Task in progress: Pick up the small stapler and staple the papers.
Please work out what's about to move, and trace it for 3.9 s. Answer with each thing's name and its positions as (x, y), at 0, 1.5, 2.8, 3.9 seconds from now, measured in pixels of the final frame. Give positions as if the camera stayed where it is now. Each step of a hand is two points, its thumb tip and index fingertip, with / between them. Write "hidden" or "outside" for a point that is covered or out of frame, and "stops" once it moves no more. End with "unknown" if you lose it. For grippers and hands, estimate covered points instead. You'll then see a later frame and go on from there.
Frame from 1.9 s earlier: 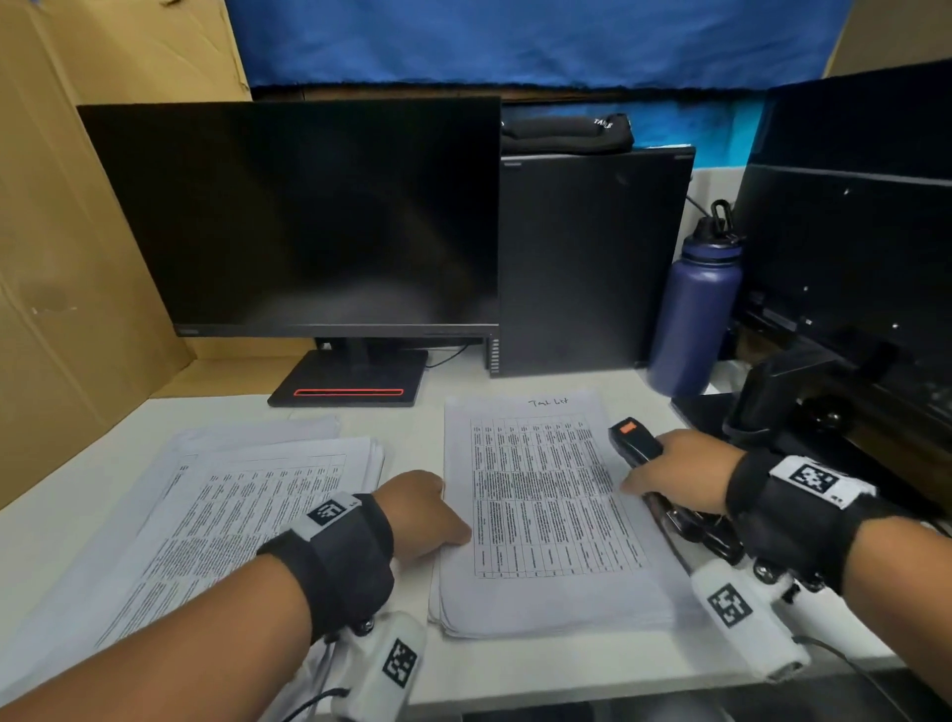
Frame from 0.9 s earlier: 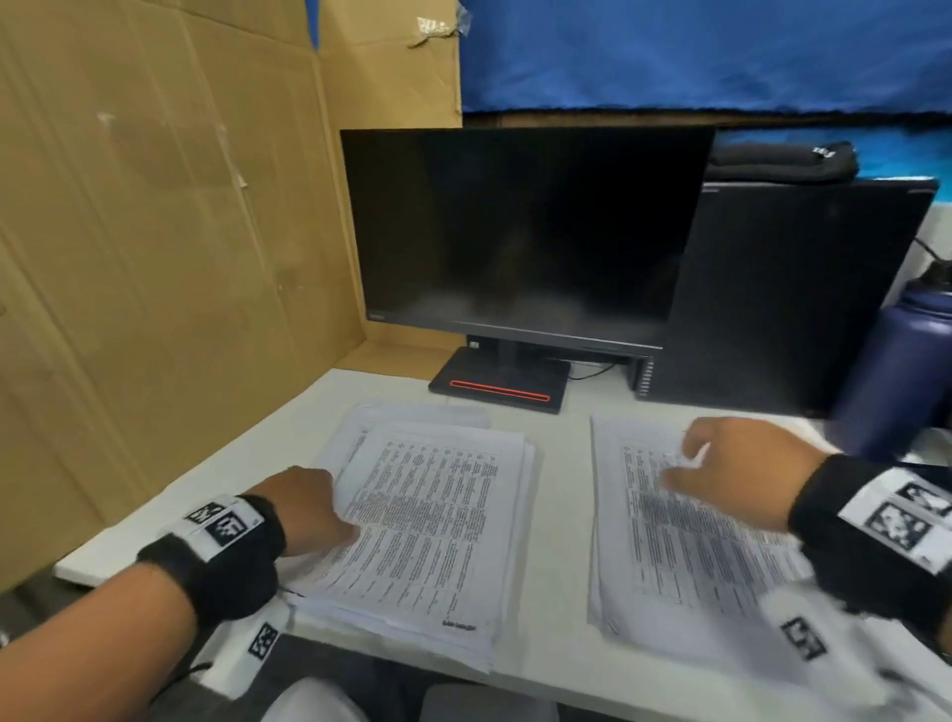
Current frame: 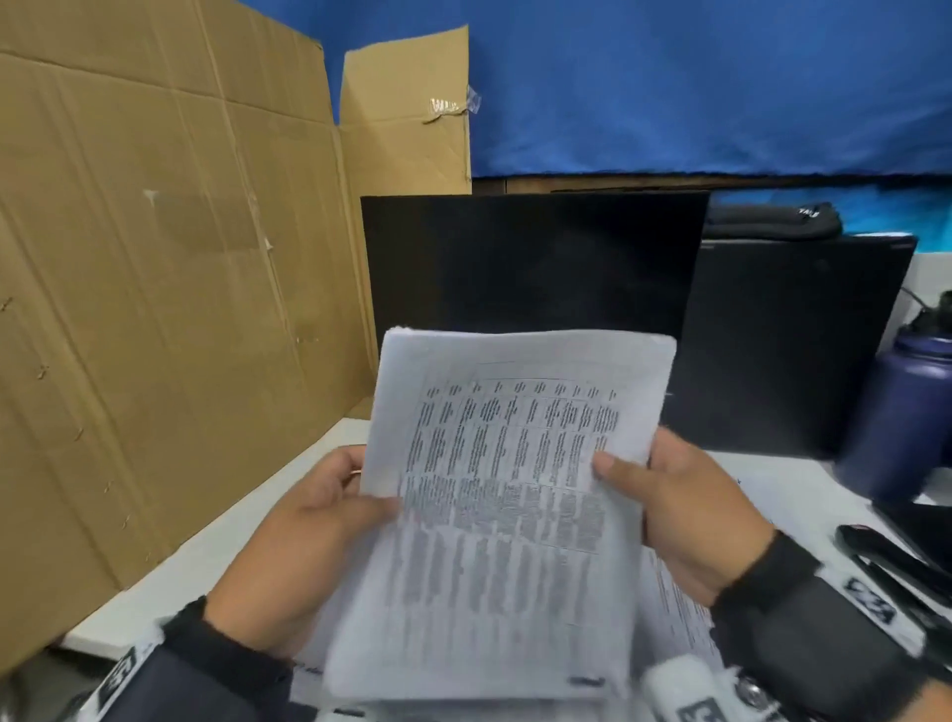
small black stapler: hidden (748, 648) (717, 668) (709, 681)
set of printed sheets: (503, 514) outside outside outside
left hand: (406, 503)/(409, 463) (638, 588)/(636, 626) (640, 604)/(658, 660) (627, 592)/(630, 662)
right hand: (592, 459)/(576, 431) (722, 650)/(721, 644) (644, 671)/(694, 660) (640, 670)/(682, 652)

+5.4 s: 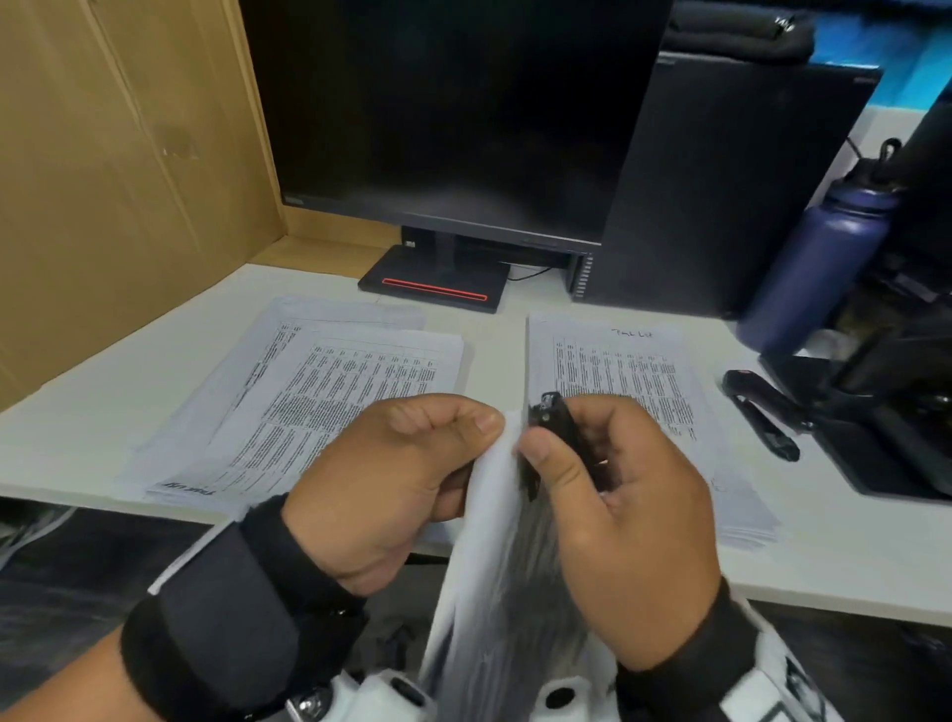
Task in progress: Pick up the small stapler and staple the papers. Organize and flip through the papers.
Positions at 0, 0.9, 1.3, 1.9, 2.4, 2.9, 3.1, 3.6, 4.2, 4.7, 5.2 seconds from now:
small black stapler: (567, 442) (770, 479) (782, 472) stops
set of printed sheets: (513, 595) (513, 533) (513, 548) (503, 481) (500, 446) (591, 390) (622, 359) (611, 370) (604, 346) (611, 318) (576, 329)
left hand: (514, 423)/(511, 455) (413, 377)/(435, 395) (419, 384)/(440, 399) (451, 422)/(473, 401) (408, 387)/(430, 371) (419, 314)/(461, 313) (471, 260)/(503, 279) (500, 356)/(499, 307) (483, 269)/(517, 248) (511, 293)/(514, 237) (496, 339)/(503, 311)
right hand: (529, 436)/(545, 426) (741, 461)/(778, 465) (560, 418)/(543, 397) (475, 285)/(494, 291) (564, 309)/(620, 237) (679, 381)/(672, 334) (720, 344)/(715, 306) (704, 370)/(714, 329) (720, 323)/(728, 305) (710, 292)/(712, 261) (673, 309)/(675, 300)

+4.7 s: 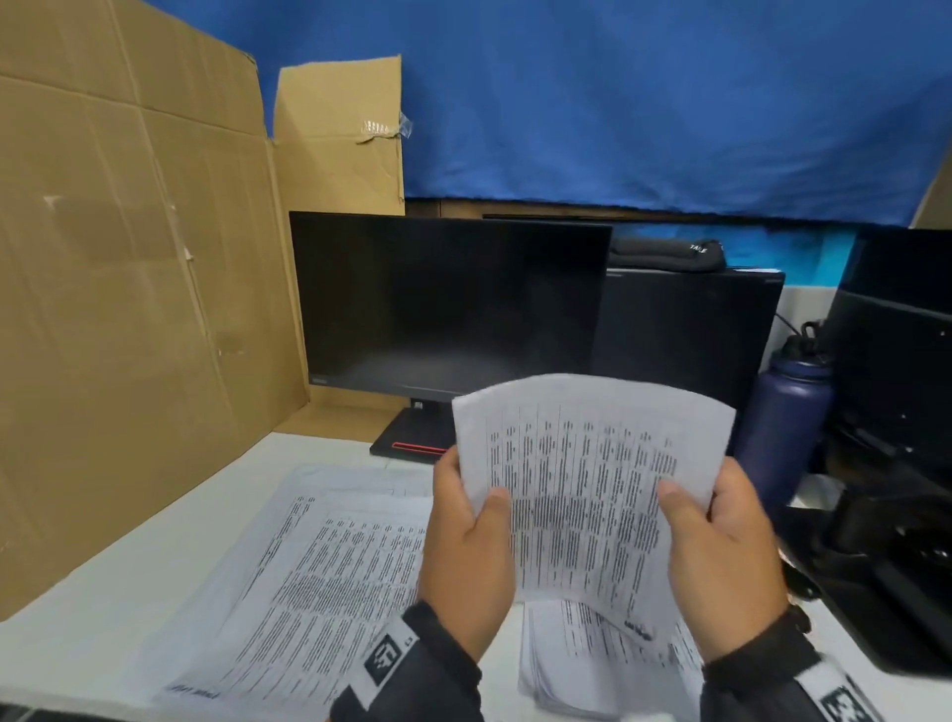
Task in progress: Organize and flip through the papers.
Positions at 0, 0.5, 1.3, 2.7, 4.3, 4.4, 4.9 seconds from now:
set of printed sheets: (585, 506) (561, 508) (587, 455) (283, 369) (503, 496) (551, 514) (621, 519)
left hand: (498, 485)/(497, 441) (491, 518)/(496, 491) (501, 451)/(426, 332) (224, 447)/(245, 444) (404, 513)/(435, 503) (440, 520)/(471, 507) (516, 494)/(535, 503)
right hand: (666, 479)/(662, 454) (641, 490)/(642, 482) (682, 432)/(680, 439) outside/(445, 674) (565, 619)/(592, 615) (643, 542)/(683, 498) (709, 505)/(709, 489)

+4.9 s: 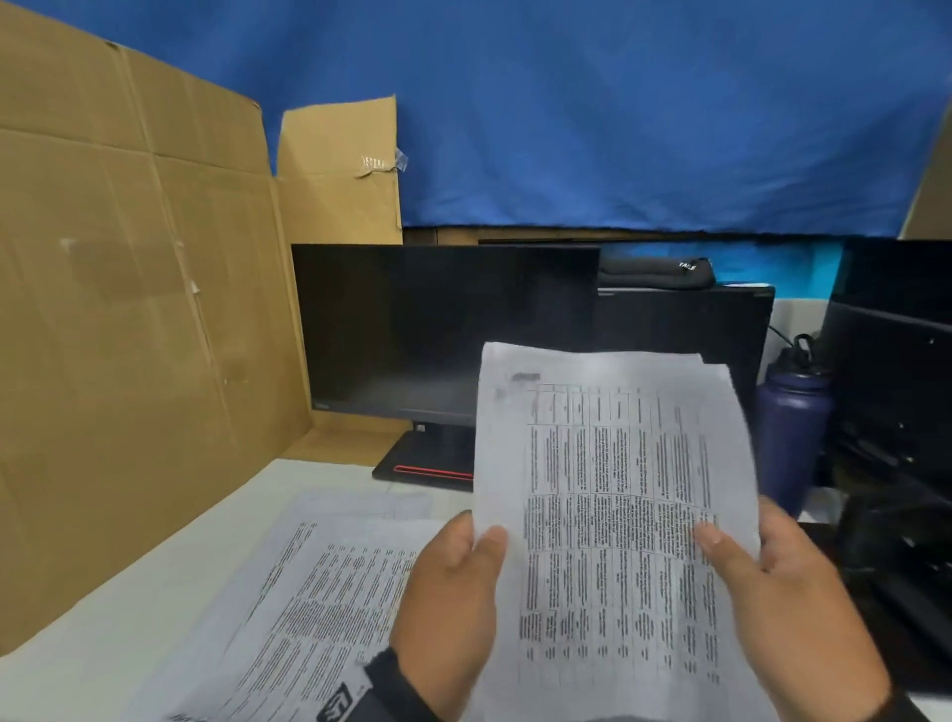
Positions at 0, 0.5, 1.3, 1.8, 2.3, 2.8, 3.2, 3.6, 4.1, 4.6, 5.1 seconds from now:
set of printed sheets: (613, 536) (591, 547) (576, 522) (575, 550) (586, 571) (582, 553) (584, 583) (523, 632) (584, 458) (573, 538) (568, 532)
left hand: (508, 513)/(527, 522) (499, 552)/(497, 535) (486, 506)/(500, 479) (482, 551)/(490, 535) (503, 575)/(512, 570) (503, 576)/(508, 591) (496, 605)/(501, 611) (505, 522)/(503, 526) (487, 502)/(480, 459) (492, 565)/(482, 545) (467, 529)/(490, 561)
right hand: (700, 520)/(698, 504) (670, 543)/(674, 540) (657, 481)/(663, 477) (666, 517)/(651, 508) (662, 559)/(649, 537) (655, 554)/(648, 544) (696, 457)/(690, 468) (585, 530)/(547, 507) (683, 455)/(674, 433) (643, 570)/(637, 555) (656, 539)/(644, 525)

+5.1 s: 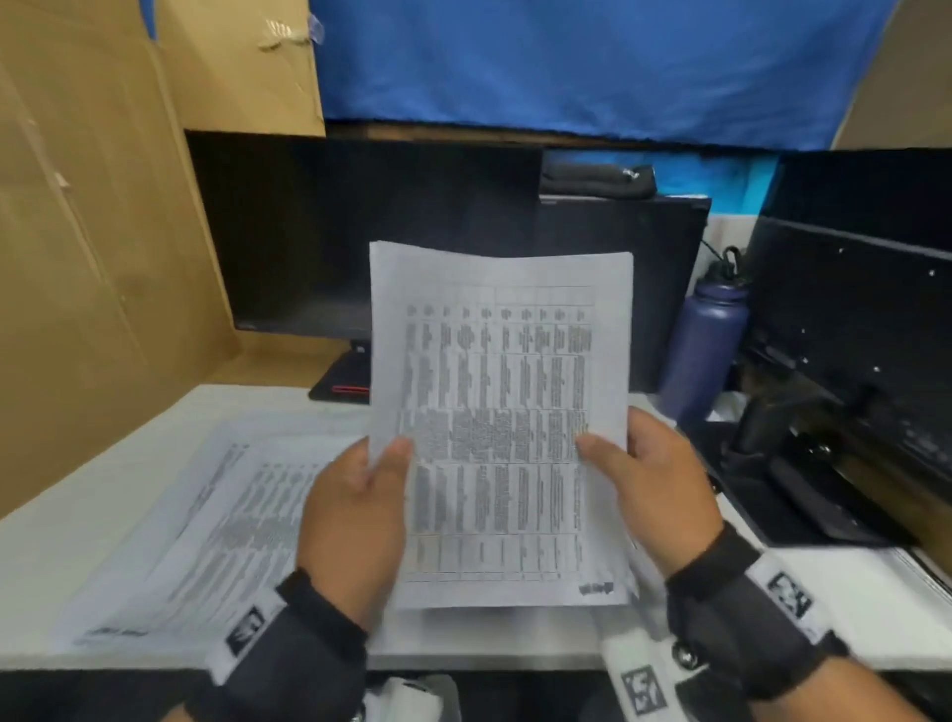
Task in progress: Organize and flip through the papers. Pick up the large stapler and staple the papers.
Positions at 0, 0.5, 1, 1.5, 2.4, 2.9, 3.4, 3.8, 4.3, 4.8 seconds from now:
large black stapler with orange tab: (678, 474) (674, 477) (728, 360) (691, 432) (651, 547) (673, 532) (781, 458) (782, 512) (743, 530) (665, 525)
set of printed sheets: (498, 432) (429, 532) (447, 542) (520, 603) (522, 670) (527, 711) (515, 439) (591, 488) (501, 477) (501, 477)
left hand: (397, 433)/(422, 463) (358, 489)/(374, 511) (385, 523)/(373, 573) (432, 562)/(425, 586) (443, 584)/(428, 627) (473, 604)/(465, 625) (447, 432)/(442, 438) (518, 467)/(500, 475) (557, 605)/(571, 550) (467, 525)/(465, 476)
right hand: (580, 434)/(570, 422) (653, 466)/(690, 469) (707, 374)/(716, 362) (786, 339)/(661, 381) (719, 417)/(604, 436) (727, 409)/(637, 458) (722, 422)/(724, 417) (731, 495)/(732, 508) (704, 507)/(725, 528) (641, 457)/(667, 439)

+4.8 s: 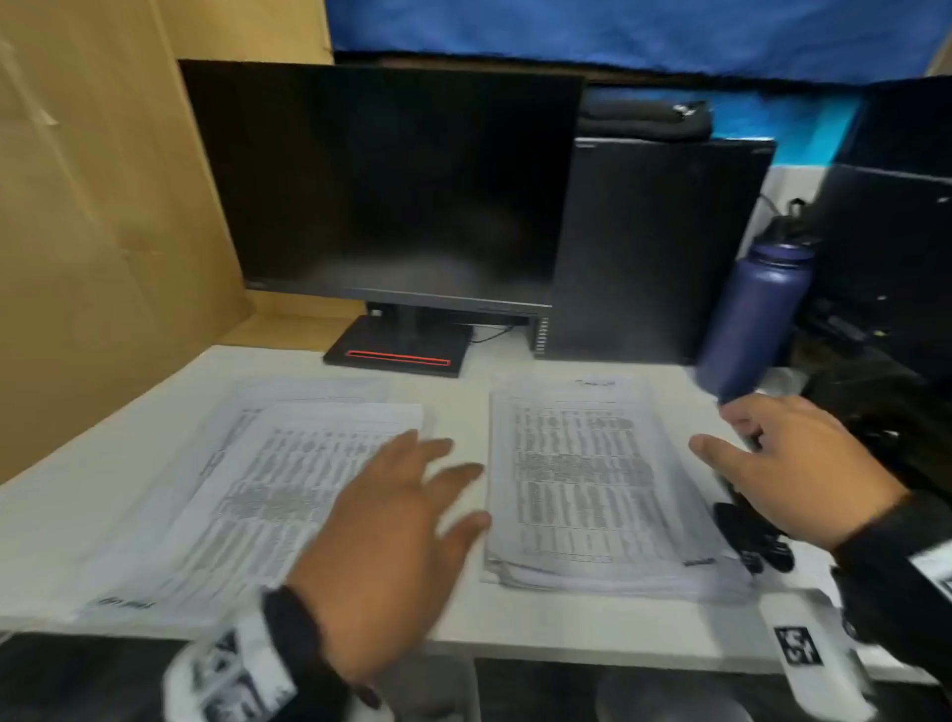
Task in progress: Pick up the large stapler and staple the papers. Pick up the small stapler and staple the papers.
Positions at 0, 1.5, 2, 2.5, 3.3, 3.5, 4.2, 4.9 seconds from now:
small black stapler: (736, 536) (736, 536) (736, 536) (736, 536) (736, 536) (736, 536) (740, 552) (484, 541)
set of printed sheets: (275, 503) (418, 458) (515, 662) (479, 666) (473, 712) (468, 705) (426, 577) (437, 627)
left hand: (491, 511)/(487, 453) (191, 351)/(259, 362) (461, 548)/(442, 603) (461, 549)/(464, 586) (469, 571)/(478, 582) (467, 566)/(467, 582) (346, 471)/(378, 454) (430, 509)/(456, 540)
right hand: (687, 437)/(715, 418) (526, 487)/(516, 470) (503, 488)/(526, 475) (486, 534)/(495, 551) (486, 551)/(493, 557) (479, 548)/(508, 566) (731, 540)/(750, 544) (430, 576)/(455, 525)

